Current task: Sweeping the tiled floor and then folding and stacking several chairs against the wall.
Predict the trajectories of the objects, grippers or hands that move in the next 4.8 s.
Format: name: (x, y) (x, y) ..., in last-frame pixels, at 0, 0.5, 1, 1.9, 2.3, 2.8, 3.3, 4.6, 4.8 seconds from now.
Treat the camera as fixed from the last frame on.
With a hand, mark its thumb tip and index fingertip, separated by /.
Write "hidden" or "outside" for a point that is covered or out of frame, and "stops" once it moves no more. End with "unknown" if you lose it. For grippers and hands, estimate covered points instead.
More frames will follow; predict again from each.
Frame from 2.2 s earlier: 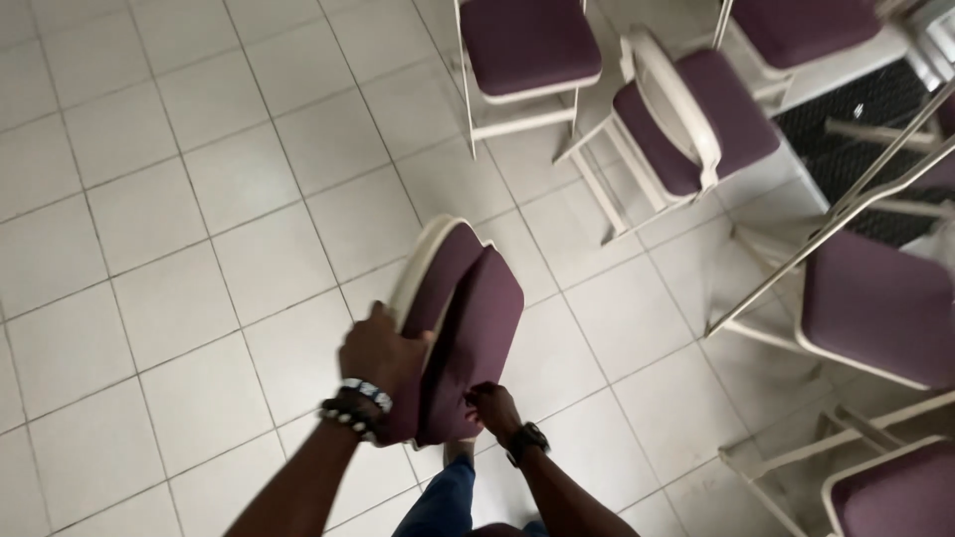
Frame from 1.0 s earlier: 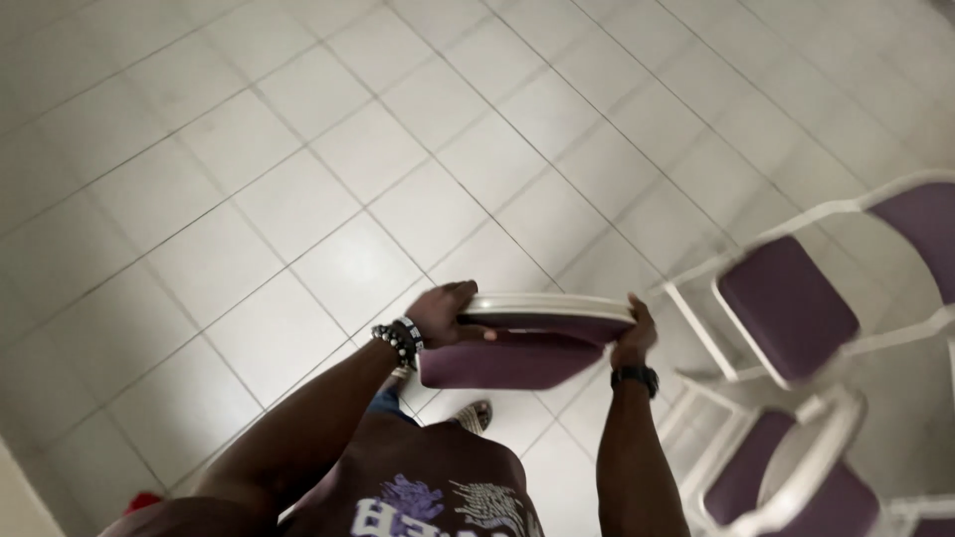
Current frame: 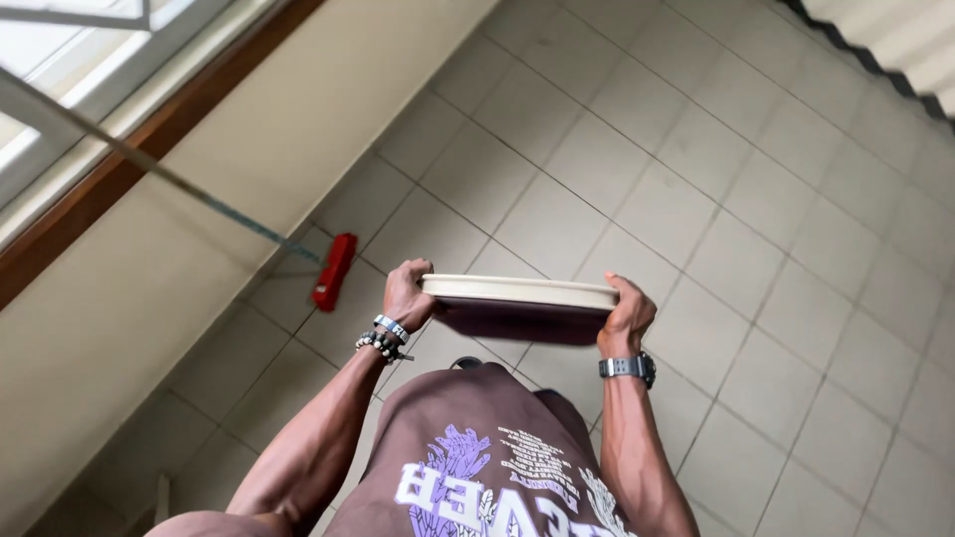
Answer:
purple padded folding chair: (519, 309) (462, 166) (414, 93) (420, 57) stops
left hand: (446, 306)/(424, 290) (414, 134)/(385, 136) (388, 14)/outside (359, 72)/(344, 71) (351, 189)/(353, 191) (313, 235)/(315, 235) (329, 534)/(329, 523) outside outside
right hand: (615, 276)/(612, 278) (518, 22)/(517, 43) outside (444, 65)/(451, 81) (418, 87)/(423, 103) (369, 162)/(373, 179) (306, 347)/(316, 357) outside outside

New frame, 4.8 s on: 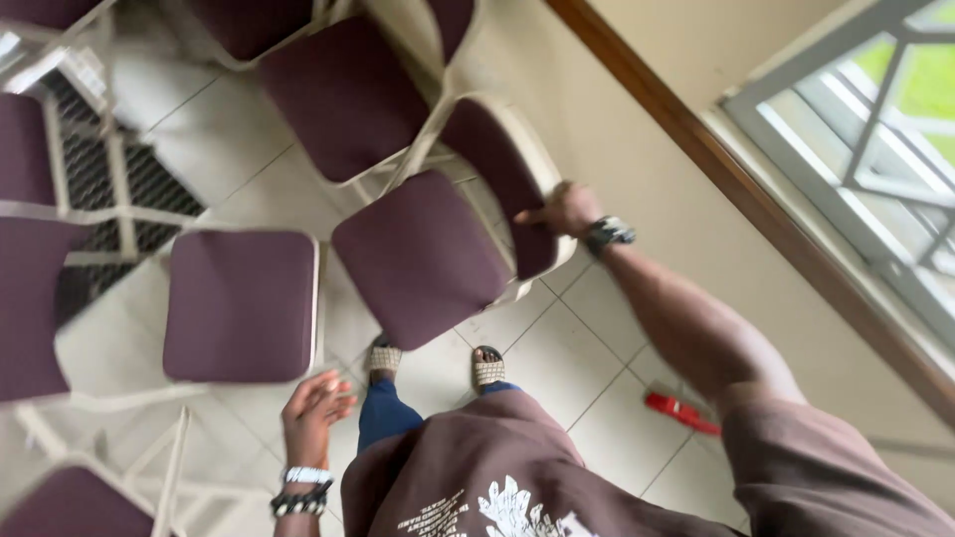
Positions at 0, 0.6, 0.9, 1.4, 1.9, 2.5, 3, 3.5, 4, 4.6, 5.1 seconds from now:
purple padded folding chair: (445, 239) (413, 345) (492, 488) outside outside outside outside outside (619, 509) outside outside
left hand: (334, 386)/(335, 375) (424, 300)/(491, 282) (470, 493)/(497, 459) outside outside outside outside outside/(706, 509) (712, 521)/(722, 484) outside outside
right hand: (520, 220)/(555, 224) (466, 379)/(472, 376) outside/(519, 536) outside outside outside outside outside (538, 529)/(513, 517) (495, 520)/(486, 515) outside

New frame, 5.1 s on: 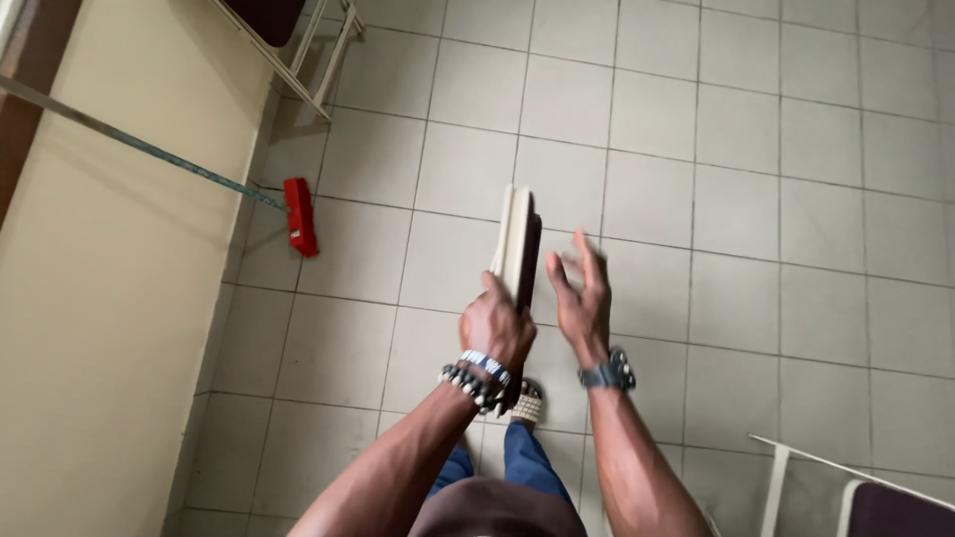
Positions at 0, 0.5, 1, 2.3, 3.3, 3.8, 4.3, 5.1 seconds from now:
purple padded folding chair: (515, 276) (564, 294) (589, 215) outside outside outside outside outside
left hand: (521, 315)/(492, 296) (662, 322)/(673, 295) (590, 190)/(621, 157) (594, 3)/outside outside outside outside outside
right hand: (549, 266)/(571, 240) (710, 286)/(711, 321) (612, 252)/(586, 272) outside outside outside outside outside

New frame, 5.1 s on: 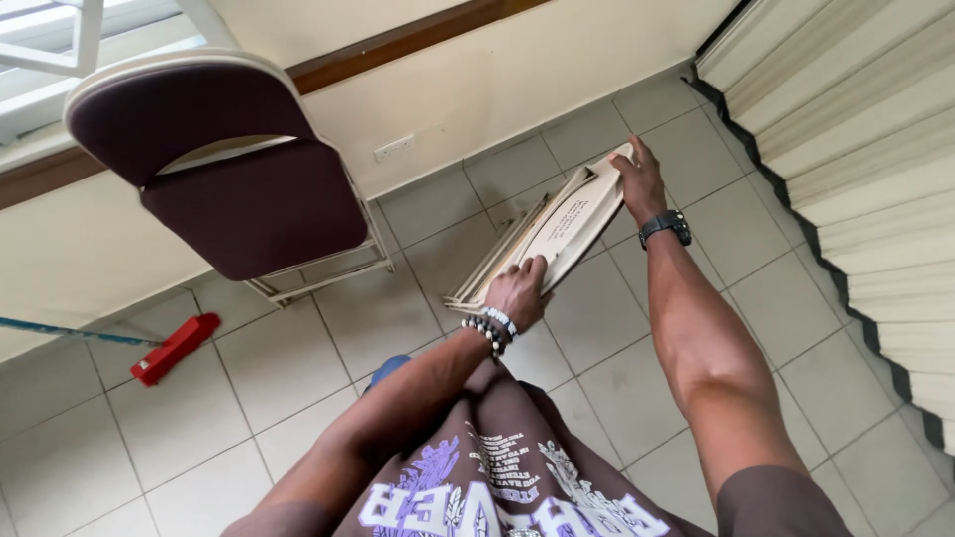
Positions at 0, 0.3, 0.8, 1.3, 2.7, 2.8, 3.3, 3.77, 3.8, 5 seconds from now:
purple padded folding chair: (555, 231) (571, 200) (459, 145) (436, 101) hidden hidden hidden hidden hidden hidden
left hand: (550, 298)/(536, 275) (532, 234)/(533, 194) (406, 155)/(377, 132) (358, 265)/(358, 267) outside outside outside outside outside outside
right hand: (612, 162)/(629, 136) (635, 142)/(650, 135) (506, 40)/(523, 57) outside (36, 440)/(56, 445) outside/(10, 476) outside outside outside outside

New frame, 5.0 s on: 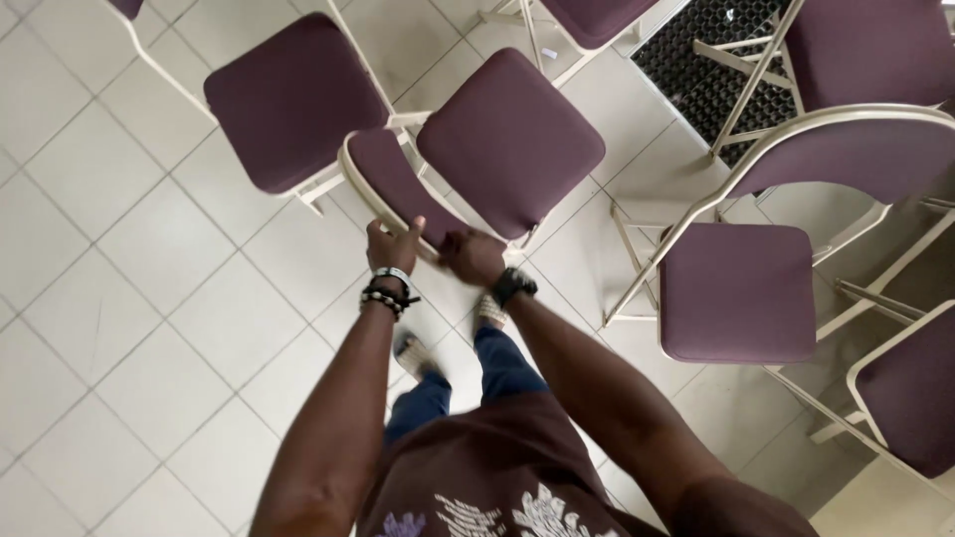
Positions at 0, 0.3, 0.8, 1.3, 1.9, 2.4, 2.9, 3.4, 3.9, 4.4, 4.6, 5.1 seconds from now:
purple padded folding chair: (485, 157) (475, 169) (429, 240) (398, 265) (335, 322) (324, 354) (356, 331) (403, 245) (411, 207) (466, 245) (437, 267) (370, 424)
left hand: (420, 220)/(380, 224) (407, 250)/(363, 251) (312, 353)/(287, 368) (282, 363)/(245, 394) (225, 384)/(184, 430) (208, 393)/(171, 441) (231, 362)/(199, 405) (318, 250)/(299, 260) (378, 172)/(367, 167) (490, 314)/(428, 284) (414, 385)/(381, 371) outside
right hand: (437, 256)/(446, 244) (420, 291)/(429, 282) (502, 192)/(537, 171) (448, 217)/(489, 223) (402, 259)/(442, 253) (407, 290)/(404, 275) (425, 272)/(435, 275) (338, 248)/(354, 244) (416, 268)/(408, 186) (538, 262)/(516, 214) (497, 244)/(482, 210) outside/(339, 523)

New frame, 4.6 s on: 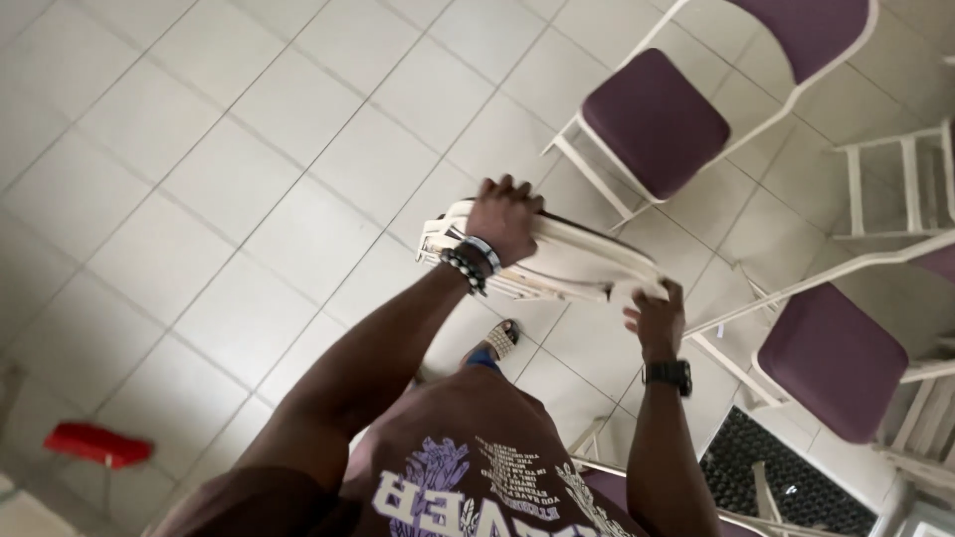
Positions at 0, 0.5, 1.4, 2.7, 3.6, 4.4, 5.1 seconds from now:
purple padded folding chair: (545, 257) (366, 234) (238, 279) outside outside outside outside
left hand: (527, 241)/(537, 212) (337, 315)/(315, 281) (240, 361)/(236, 332) outside outside outside outside
right hand: (633, 295)/(655, 278) (377, 226)/(399, 196) (280, 294)/(270, 288) outside outside outside outside

